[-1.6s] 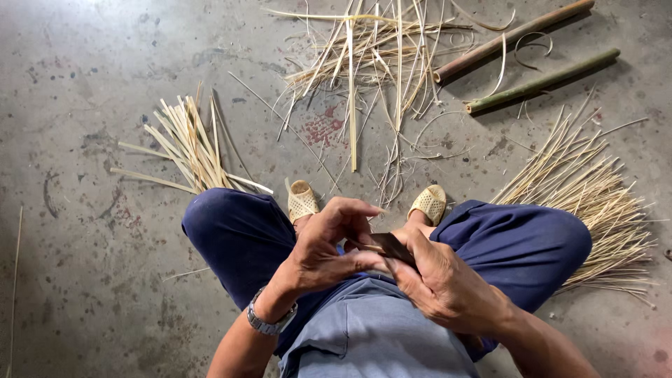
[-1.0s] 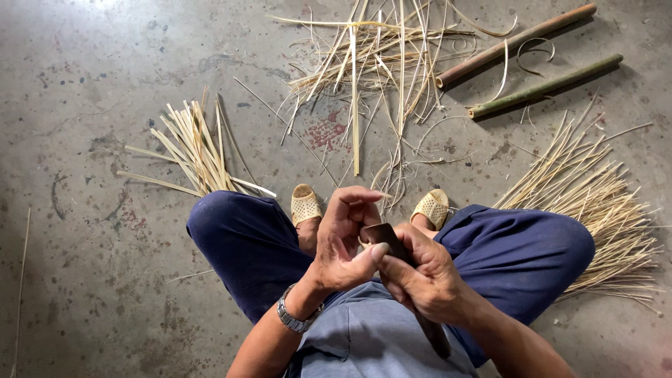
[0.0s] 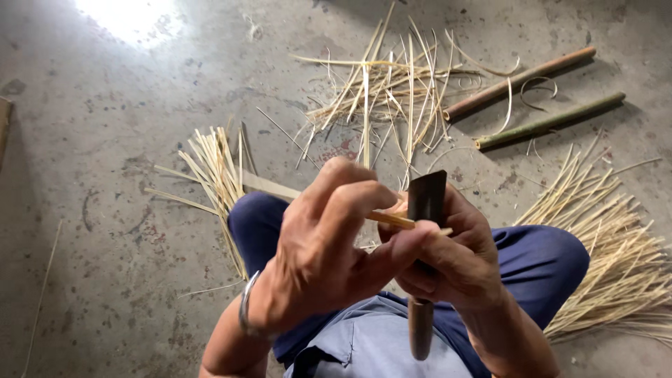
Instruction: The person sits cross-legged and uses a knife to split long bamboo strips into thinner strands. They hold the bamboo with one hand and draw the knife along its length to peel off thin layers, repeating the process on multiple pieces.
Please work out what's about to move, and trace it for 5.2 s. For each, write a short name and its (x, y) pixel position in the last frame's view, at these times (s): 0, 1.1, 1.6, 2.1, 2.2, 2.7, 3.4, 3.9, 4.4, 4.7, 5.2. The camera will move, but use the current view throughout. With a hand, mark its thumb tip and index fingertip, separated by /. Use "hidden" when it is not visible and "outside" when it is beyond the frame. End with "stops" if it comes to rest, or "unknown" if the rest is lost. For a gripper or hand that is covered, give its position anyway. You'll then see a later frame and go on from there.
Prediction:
dark-bladed knife with wooden handle: (423, 262) (389, 268) (393, 270) (404, 267) (405, 266) (393, 245) (398, 235) (414, 235) (417, 241) (425, 241) (432, 235)
long flat bamboo strip: (320, 203) (313, 229) (307, 233) (301, 242) (301, 242) (327, 246) (321, 258) (321, 254) (319, 259) (321, 256) (308, 245)
left hand: (421, 239)/(383, 198) (342, 180)/(338, 178) (312, 174)/(318, 174) (287, 177)/(295, 173) (318, 183)/(312, 173) (350, 194)/(347, 193) (337, 208)/(335, 197) (285, 223)/(321, 222) (326, 221)/(337, 226) (292, 226)/(304, 219) (323, 216)/(321, 212)
right hand: (436, 235)/(411, 209) (374, 206)/(370, 204) (377, 208)/(374, 208) (392, 205)/(386, 202) (395, 206)/(390, 203) (372, 216)/(364, 201) (383, 195)/(375, 198) (400, 197)/(394, 199) (404, 202)/(396, 203) (414, 197)/(407, 199) (429, 190)/(420, 193)

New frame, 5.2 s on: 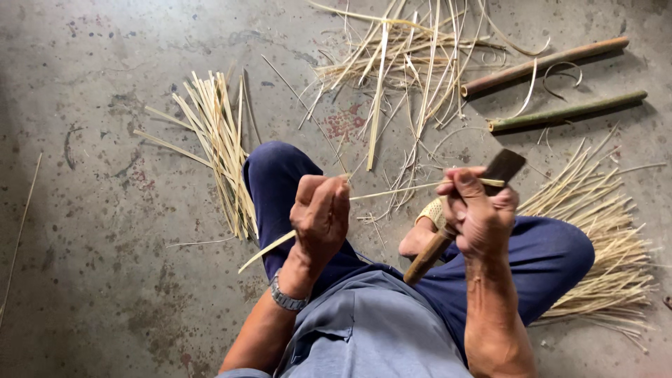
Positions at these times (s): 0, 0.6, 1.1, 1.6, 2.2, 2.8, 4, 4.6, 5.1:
dark-bladed knife with wooden handle: (460, 218) (431, 243) (414, 235) (457, 238) (418, 256) (411, 250) (469, 257) (488, 256) (497, 254)
long flat bamboo strip: (326, 215) (335, 219) (352, 229) (344, 230) (336, 228) (362, 231) (383, 238) (307, 218) (315, 217)
thin curled bamboo peel: hidden hidden hidden hidden hidden hidden (505, 196) (530, 212) (537, 221)
left hand: (345, 185)/(343, 181) (294, 195)/(311, 191) (305, 210)/(320, 204) (263, 220)/(281, 215) (260, 213)/(280, 205) (367, 243)/(371, 239) (376, 259)/(384, 255) (317, 232)/(330, 236) (330, 239)/(345, 236)
right hand: (465, 170)/(453, 172) (410, 210)/(392, 193) (380, 198)/(379, 205) (432, 195)/(430, 203) (380, 231)/(375, 231) (372, 232)/(370, 237) (440, 233)/(438, 233) (460, 232)/(456, 232) (471, 224)/(468, 231)

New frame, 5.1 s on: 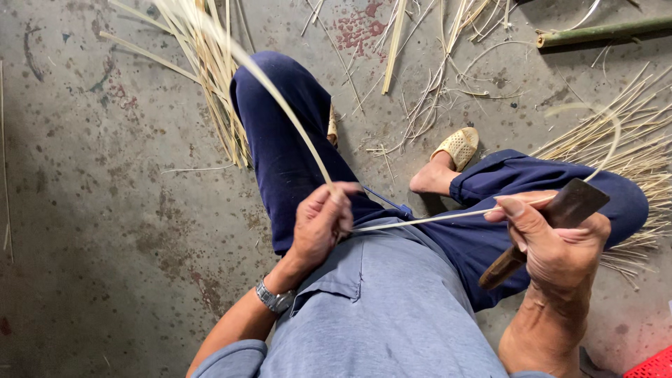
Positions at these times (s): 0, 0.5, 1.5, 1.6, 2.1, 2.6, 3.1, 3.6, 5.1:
dark-bladed knife with wooden handle: (540, 236) (647, 134) (527, 238) (545, 244) (556, 260) (510, 256) (512, 267) (494, 287) (500, 290)
long flat bamboo strip: (320, 168) (302, 130) (398, 152) (397, 156) (411, 128) (430, 151) (410, 143) (407, 177) (411, 184)
thin curled bamboo peel: (578, 187) (587, 142) (606, 56) stops
left hand: (337, 194)/(354, 191) (324, 161)/(338, 140) (402, 199)/(407, 159) (427, 209)/(452, 169) (481, 201)/(523, 177) (479, 197)/(505, 185) (441, 206)/(451, 194) (439, 239)/(448, 221) (452, 258)/(459, 241)
right hand: (513, 198)/(507, 204) outside/(665, 52) (488, 223)/(481, 221) (510, 237)/(500, 228) (526, 234)/(520, 230) (553, 204)/(519, 192) (503, 232)/(490, 216) (458, 265)/(466, 235) (461, 272)/(467, 247)

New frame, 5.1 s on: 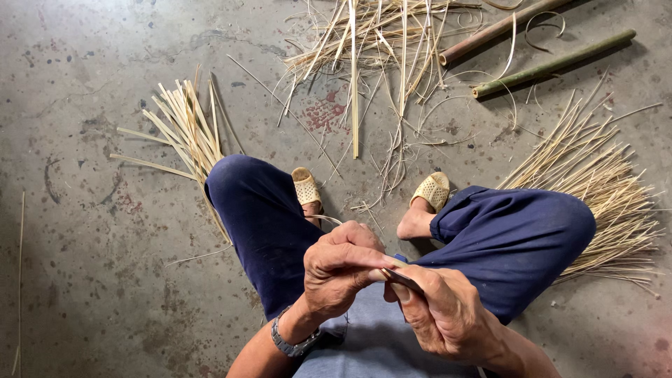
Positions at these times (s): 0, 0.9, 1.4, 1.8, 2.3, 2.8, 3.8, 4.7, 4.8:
dark-bladed knife with wooden handle: (430, 299) (432, 296) (439, 293) (431, 296) (429, 286) (430, 280) (444, 269) (402, 254) (406, 255)
long flat bamboo strip: (338, 223) (337, 221) (340, 221) (341, 219) (340, 212) (338, 203) (326, 175) (271, 202) (277, 203)
left hand: (387, 279)/(387, 263) (396, 281)/(388, 262) (405, 283)/(396, 267) (401, 285)/(388, 271) (401, 280)/(385, 266) (396, 267)/(381, 256) (409, 256)/(410, 173) (363, 172)/(335, 146) (378, 204)/(355, 170)
right hand: (398, 290)/(393, 267) (404, 293)/(395, 257) (416, 297)/(415, 281) (414, 301)/(415, 285) (417, 297)/(416, 283) (412, 282)/(415, 275) (411, 269)/(417, 247) (382, 204)/(372, 193) (384, 203)/(370, 190)

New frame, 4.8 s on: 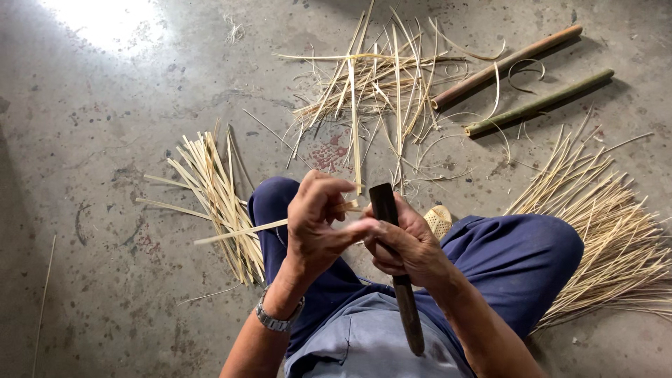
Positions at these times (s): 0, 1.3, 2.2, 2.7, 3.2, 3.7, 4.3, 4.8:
dark-bladed knife with wooden handle: (398, 269) (413, 221) (441, 279) (453, 281) (404, 317) (396, 318) stops
long flat bamboo strip: (284, 223) (374, 193) (356, 226) (357, 230) (389, 252) (392, 256) (382, 265) (378, 268)
left hand: (371, 223)/(349, 192) (388, 191)/(366, 143) (340, 243)/(353, 239) (344, 244)/(356, 243) (347, 282)/(362, 283) (342, 294)/(358, 286) (335, 301)/(345, 303) (338, 297)/(352, 290)
right hand: (377, 222)/(365, 211) (407, 168)/(400, 176) (458, 227)/(437, 227) (438, 238)/(426, 229) (369, 292)/(353, 264) (368, 297)/(348, 276) (367, 299)/(351, 284) (368, 300)/(354, 278)

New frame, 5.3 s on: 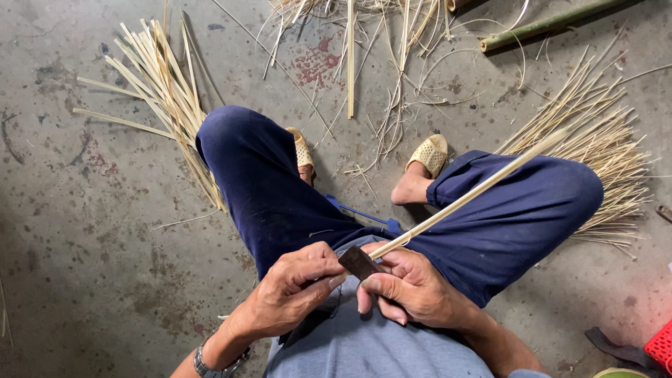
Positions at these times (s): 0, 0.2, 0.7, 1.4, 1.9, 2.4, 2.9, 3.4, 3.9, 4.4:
dark-bladed knife with wooden handle: (402, 298) (402, 296) (403, 294) (410, 286) (406, 295) (410, 291) (407, 293) (415, 283) (478, 247) (407, 297)
long flat bamboo strip: (394, 245) (388, 248) (376, 255) (345, 272) (332, 284) (308, 300) (301, 305) (290, 310) (282, 288) (344, 261)
left hand: (337, 280)/(348, 274) (335, 283)/(348, 273) (321, 294)/(337, 281) (287, 309)/(303, 289) (327, 293)/(340, 296) (299, 310)/(312, 311) (292, 317)/(307, 312) (281, 325)/(294, 319) (276, 292)/(291, 294) (340, 267)/(349, 271)
right hand: (371, 276)/(347, 259) (368, 275)/(348, 261) (373, 275)/(354, 257) (381, 266)/(363, 250) (375, 275)/(353, 262) (387, 272)/(365, 255) (382, 274)/(360, 258) (390, 265)/(376, 261) (465, 187)/(452, 177) (367, 267)/(345, 245)

